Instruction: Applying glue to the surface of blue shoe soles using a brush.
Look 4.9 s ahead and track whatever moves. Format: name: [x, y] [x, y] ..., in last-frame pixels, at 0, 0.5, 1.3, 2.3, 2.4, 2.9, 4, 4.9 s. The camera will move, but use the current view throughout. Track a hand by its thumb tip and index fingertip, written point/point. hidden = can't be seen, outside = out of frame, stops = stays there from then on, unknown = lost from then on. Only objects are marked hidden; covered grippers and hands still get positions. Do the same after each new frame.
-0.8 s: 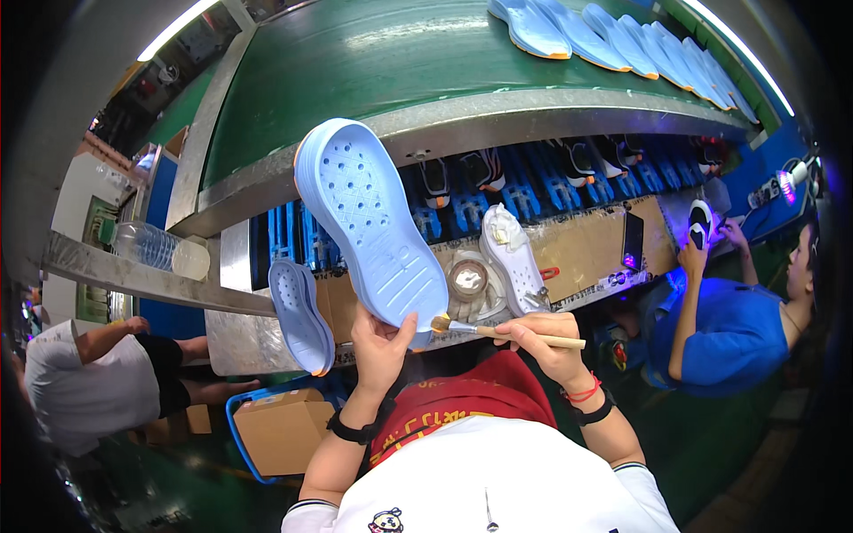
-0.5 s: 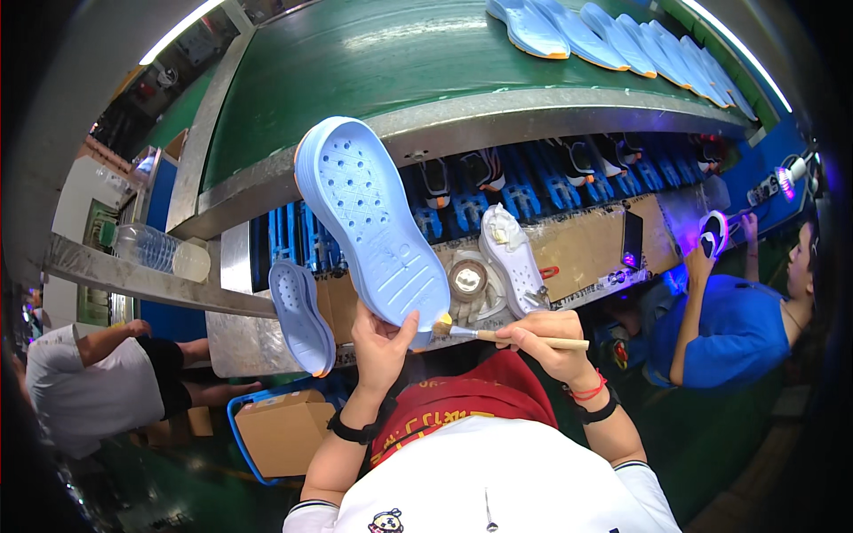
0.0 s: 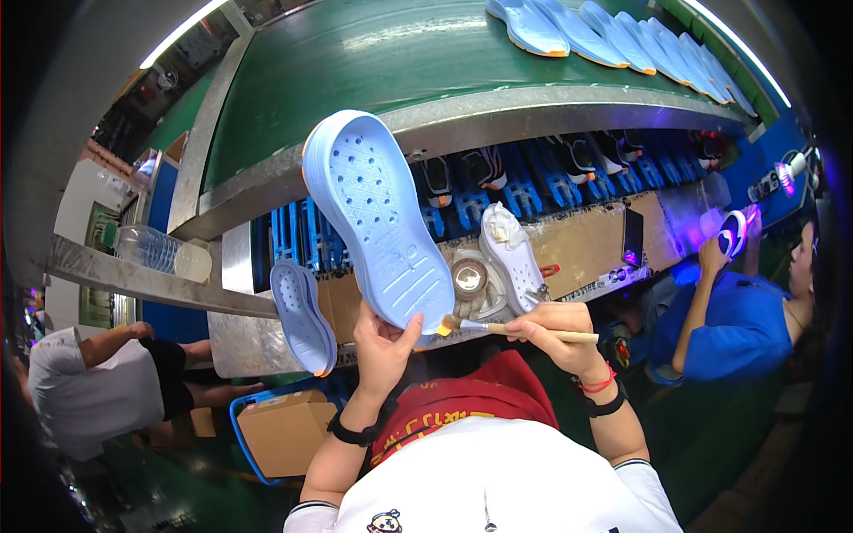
light blue shoe sole with orange trim: [381, 224] [381, 222] [429, 188] [509, 45] stops
wooden-handled glue brush: [520, 330] [515, 337] [571, 307] [500, 289] [500, 289] [499, 285] [499, 327] [495, 333]
light blue shoe sole with orange trim: hidden hidden [390, 271] [390, 271] [393, 285] [341, 267] [338, 222] [346, 221]
left hand: [419, 315]/[396, 288] [421, 314]/[395, 284] [450, 288]/[418, 246] [396, 328]/[382, 323] [390, 326]/[383, 325] [393, 347]/[377, 321] [403, 317]/[384, 290] [407, 317]/[386, 282]
right hand: [527, 325]/[516, 326] [522, 329]/[512, 330] [596, 304]/[577, 304] [505, 295]/[499, 292] [495, 289]/[491, 287] [497, 281]/[492, 281] [504, 322]/[491, 322] [501, 327]/[489, 327]

